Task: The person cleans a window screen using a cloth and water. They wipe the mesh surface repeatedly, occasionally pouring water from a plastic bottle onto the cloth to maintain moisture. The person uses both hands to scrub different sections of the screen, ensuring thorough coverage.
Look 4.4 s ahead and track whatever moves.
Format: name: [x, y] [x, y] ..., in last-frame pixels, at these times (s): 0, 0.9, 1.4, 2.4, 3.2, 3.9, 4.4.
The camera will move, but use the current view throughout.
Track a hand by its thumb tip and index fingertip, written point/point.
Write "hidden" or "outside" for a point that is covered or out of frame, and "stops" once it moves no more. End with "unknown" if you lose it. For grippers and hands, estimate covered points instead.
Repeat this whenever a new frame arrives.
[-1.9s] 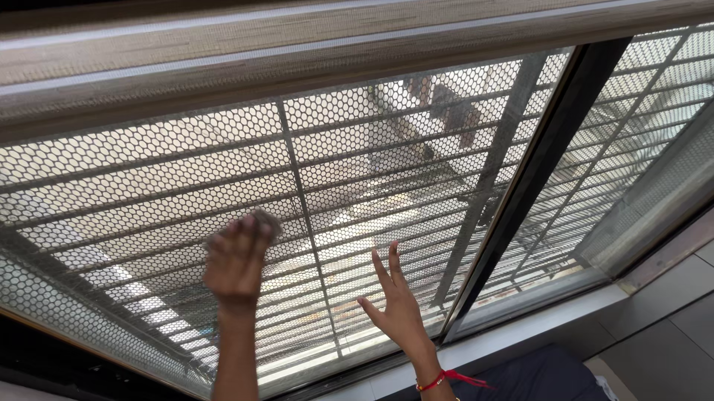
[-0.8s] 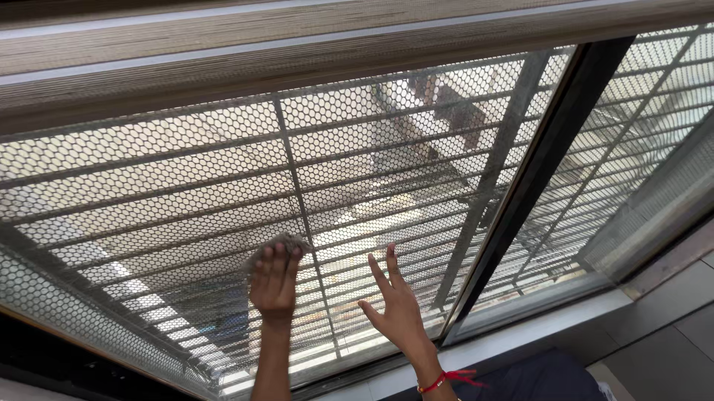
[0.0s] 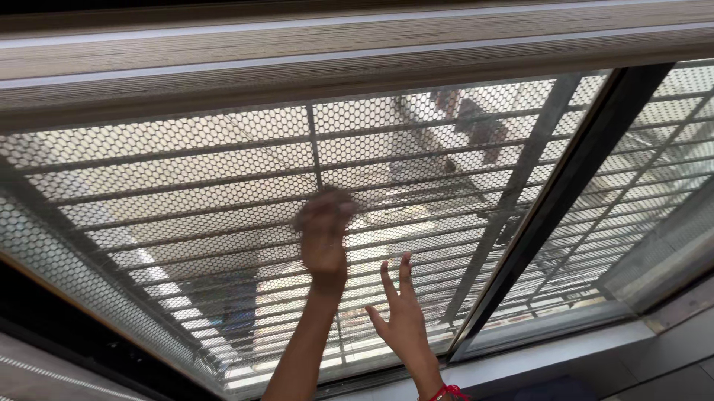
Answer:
small grey cloth: [326, 207] [253, 239] [213, 240] [333, 229] [254, 257] [253, 250] [105, 296]
left hand: [351, 223]/[355, 209] [277, 250]/[270, 228] [223, 255]/[228, 235] [337, 242]/[345, 232] [267, 267]/[258, 256] [260, 263]/[257, 248] [133, 304]/[117, 281]
right hand: [366, 305]/[385, 259] [358, 312]/[382, 261] [364, 308]/[381, 264] [374, 309]/[385, 265] [365, 311]/[391, 265] [381, 309]/[385, 268] [372, 311]/[390, 268]

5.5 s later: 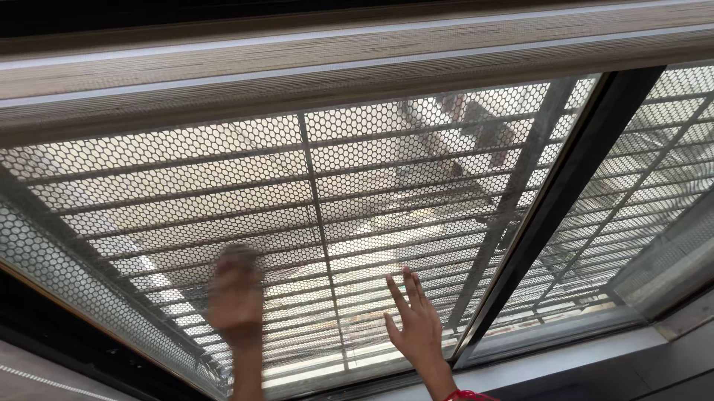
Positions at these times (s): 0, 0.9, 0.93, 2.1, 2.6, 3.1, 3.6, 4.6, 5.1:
small grey cloth: [238, 262] [376, 247] [392, 245] [355, 347] [367, 344] [370, 354] [447, 251] [419, 239] [458, 221]
left hand: [247, 272]/[245, 260] [380, 271]/[378, 253] [395, 272]/[393, 252] [342, 338]/[346, 331] [350, 346]/[338, 325] [357, 341]/[357, 326] [347, 311]/[318, 282] [353, 295]/[319, 261] [354, 295]/[317, 259]
right hand: [387, 313]/[389, 276] [387, 316]/[400, 276] [389, 316]/[403, 276] [354, 360]/[361, 337] [369, 355]/[376, 332] [381, 348]/[370, 340] [440, 259]/[457, 241] [432, 247]/[424, 231] [448, 227]/[460, 212]

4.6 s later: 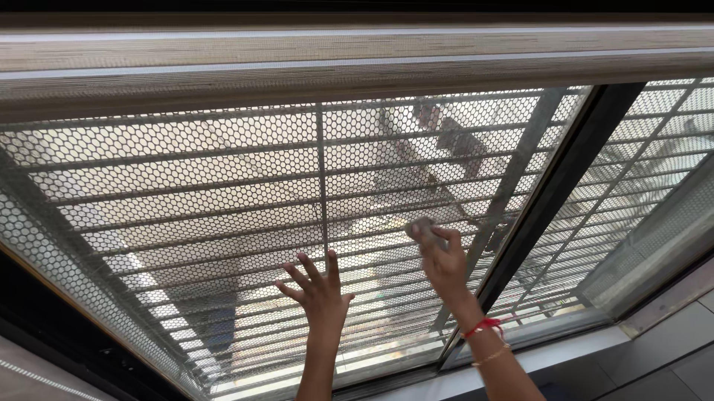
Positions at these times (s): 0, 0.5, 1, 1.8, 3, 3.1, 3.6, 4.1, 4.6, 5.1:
small grey cloth: [423, 233] [460, 214] [457, 213] [498, 197] [474, 204] [474, 203] [469, 202] [456, 205] [442, 215] [458, 212]
left hand: [356, 290]/[329, 255] [356, 290]/[326, 254] [356, 291]/[322, 254] [361, 291]/[327, 255] [442, 374]/[410, 334] [437, 371]/[406, 334] [437, 365]/[409, 335] [428, 357]/[405, 331] [376, 279]/[342, 257] [368, 285]/[337, 239]
right hand: [433, 240]/[428, 225] [450, 220]/[463, 205] [463, 223]/[459, 205] [492, 211]/[492, 192] [468, 212]/[475, 195] [469, 212]/[476, 195] [462, 211]/[469, 192] [461, 210]/[469, 203] [457, 219]/[452, 208] [458, 212]/[451, 203]

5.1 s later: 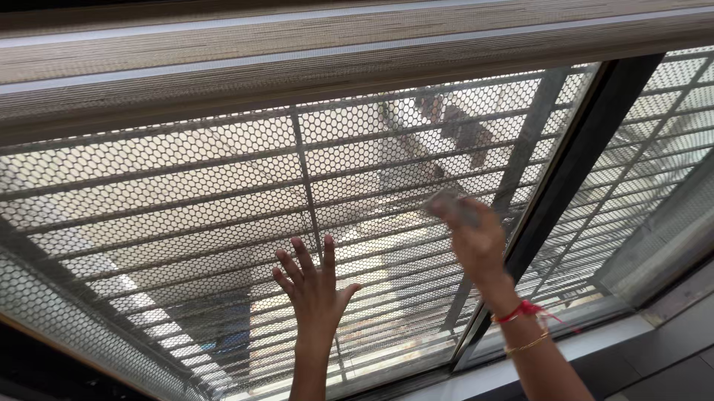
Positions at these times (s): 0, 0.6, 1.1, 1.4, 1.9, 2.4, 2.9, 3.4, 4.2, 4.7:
small grey cloth: [450, 208] [470, 193] [463, 203] [461, 182] [478, 172] [501, 165] [510, 143] [494, 161] [507, 152] [520, 145]
right hand: [450, 208]/[442, 199] [476, 201]/[469, 191] [466, 205]/[458, 194] [456, 196]/[466, 182] [470, 188]/[482, 172] [495, 176]/[494, 161] [503, 159]/[508, 142] [496, 172]/[493, 155] [506, 164]/[506, 148] [525, 159]/[515, 139]

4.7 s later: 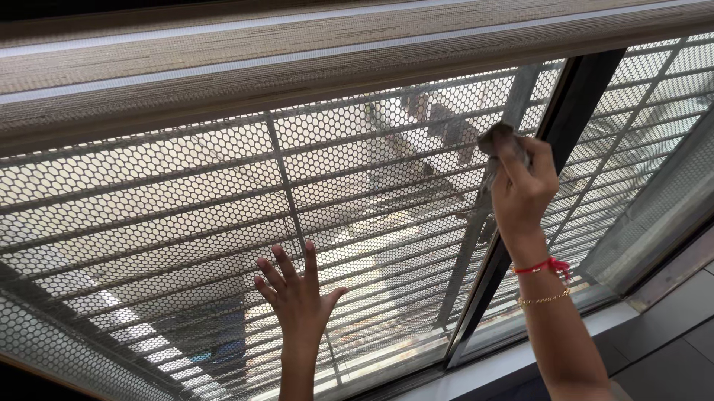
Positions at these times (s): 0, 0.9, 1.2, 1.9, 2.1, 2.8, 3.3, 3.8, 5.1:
small grey cloth: [499, 144] [485, 188] [516, 128] [497, 156] [457, 208] [428, 255] [440, 309] [440, 315] [278, 234]
left hand: [348, 289]/[306, 247] [347, 290]/[305, 247] [345, 289]/[302, 248] [342, 292]/[299, 249] [344, 293]/[298, 250] [425, 295]/[370, 270] [441, 321]/[432, 314] [442, 325]/[415, 315] [295, 250]/[288, 235]
right hand: [505, 157]/[493, 138] [485, 193]/[487, 172] [521, 139]/[516, 124] [506, 165]/[498, 147] [455, 210]/[449, 195] [436, 260]/[425, 246] [449, 303]/[436, 283] [447, 308]/[443, 294] [386, 289]/[399, 243]

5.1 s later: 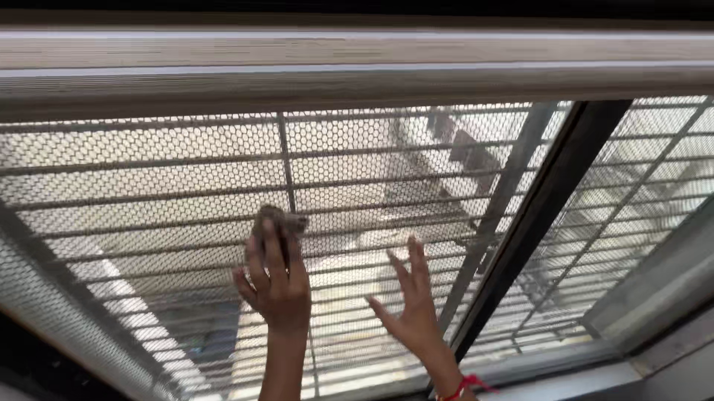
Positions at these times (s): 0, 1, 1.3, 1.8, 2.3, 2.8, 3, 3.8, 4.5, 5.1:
small grey cloth: [277, 226] [191, 240] [299, 238] [177, 234] [214, 223] [290, 224] [128, 239] outside [4, 294] [39, 244]
left hand: [291, 244]/[285, 229] [211, 250]/[206, 237] [299, 254]/[299, 236] [201, 249]/[191, 233] [216, 242]/[206, 231] [285, 234]/[286, 223] [144, 265]/[138, 251] outside [5, 303]/outside [39, 270]/[30, 248]
right hand: [372, 297]/[391, 254] [362, 307]/[366, 272] [359, 306]/[365, 273] [355, 303]/[361, 277] [365, 304]/[364, 271] [367, 303]/[373, 269] [360, 308]/[371, 272] [256, 333]/[273, 287] [257, 334]/[274, 286] [263, 330]/[277, 283]

